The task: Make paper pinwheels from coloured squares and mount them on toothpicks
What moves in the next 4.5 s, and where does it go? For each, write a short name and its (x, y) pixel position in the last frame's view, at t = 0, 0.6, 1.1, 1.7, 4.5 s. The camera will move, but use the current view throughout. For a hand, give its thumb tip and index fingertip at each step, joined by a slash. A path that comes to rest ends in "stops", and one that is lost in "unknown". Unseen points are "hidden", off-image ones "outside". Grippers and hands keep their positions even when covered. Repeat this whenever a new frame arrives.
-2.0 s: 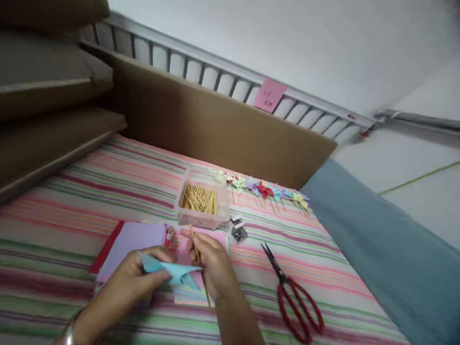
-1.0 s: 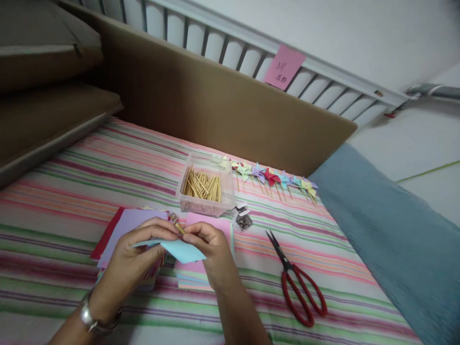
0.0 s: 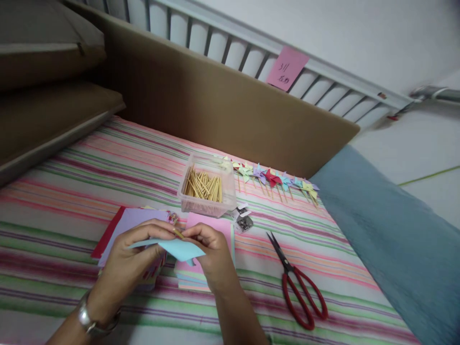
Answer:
light blue paper pinwheel: (176, 249) (175, 249) (176, 250) (175, 250) (153, 215)
left hand: (169, 241)/(173, 242) (169, 241)/(173, 242) (169, 240)/(173, 242) (169, 240)/(173, 242) (152, 214)/(149, 205)
right hand: (180, 238)/(182, 239) (182, 237)/(179, 239) (180, 236)/(179, 241) (180, 236)/(177, 241) (187, 246)/(187, 242)

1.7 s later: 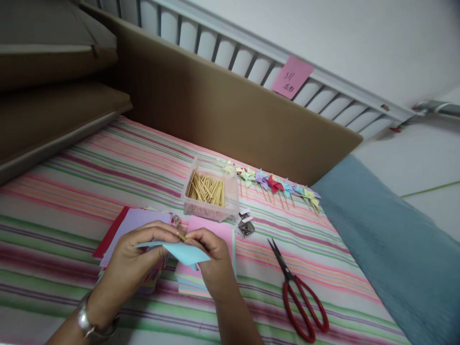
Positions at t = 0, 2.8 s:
light blue paper pinwheel: (180, 253) (158, 217)
left hand: (174, 243)/(178, 245) (158, 216)/(155, 207)
right hand: (185, 239)/(182, 244) (191, 250)/(191, 245)

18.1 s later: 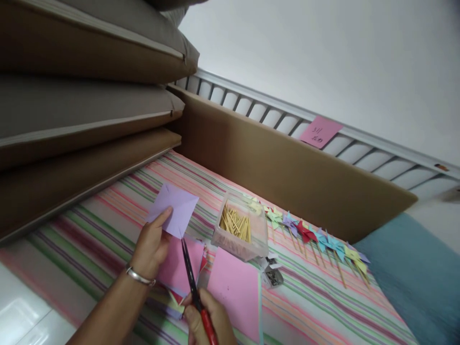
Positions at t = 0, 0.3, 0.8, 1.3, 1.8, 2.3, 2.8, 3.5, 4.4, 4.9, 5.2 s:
lavender paper square: (173, 210) (177, 212) (181, 215) (192, 222) (195, 224) (194, 224) (194, 224) (170, 211) (243, 255) (201, 224) (190, 217)
red-handled scissors: (197, 299) (197, 300) (200, 297) (206, 293) (208, 290) (207, 290) (206, 291) (208, 295) (273, 285) (235, 289) (210, 292)
left hand: (174, 210)/(172, 202) (178, 210)/(175, 203) (184, 212)/(181, 206) (195, 220)/(193, 214) (197, 223)/(197, 217) (198, 222)/(197, 217) (196, 222)/(194, 217) (174, 211)/(174, 203) (238, 263)/(238, 257) (204, 227)/(200, 222) (194, 219)/(191, 216)
right hand: (182, 303)/(183, 307) (185, 302)/(183, 307) (188, 301)/(184, 305) (197, 289)/(191, 292) (194, 289)/(190, 287) (192, 287)/(190, 287) (192, 286)/(189, 288) (195, 301)/(193, 284) (256, 273)/(263, 260) (219, 279)/(222, 264) (196, 295)/(194, 287)

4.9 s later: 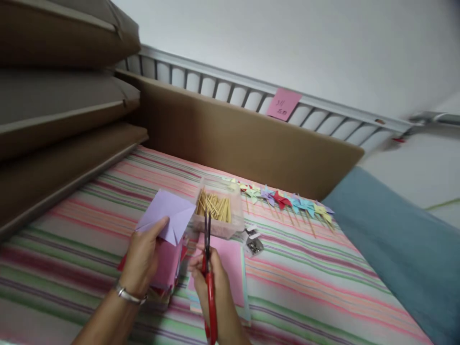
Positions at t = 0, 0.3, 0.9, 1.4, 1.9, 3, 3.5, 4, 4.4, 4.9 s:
lavender paper square: (167, 216) (153, 211) (156, 212) (160, 215) (161, 214) (142, 207) (186, 255) (207, 243) (165, 218) (157, 218)
red-handled scissors: (208, 268) (184, 277) (183, 281) (184, 277) (184, 276) (181, 280) (223, 260) (236, 256) (201, 268) (189, 279)
left hand: (170, 218)/(167, 213) (157, 212)/(155, 210) (158, 213)/(157, 212) (161, 215)/(162, 212) (163, 215)/(163, 210) (145, 208)/(143, 202) (191, 250)/(196, 242) (211, 244)/(215, 239) (168, 220)/(170, 219) (157, 220)/(162, 221)
right hand: (192, 263)/(196, 249) (168, 285)/(168, 277) (164, 285)/(167, 282) (164, 281)/(168, 278) (164, 280)/(168, 278) (164, 297)/(169, 282) (206, 257)/(210, 242) (221, 251)/(226, 234) (188, 272)/(188, 264) (174, 289)/(174, 285)

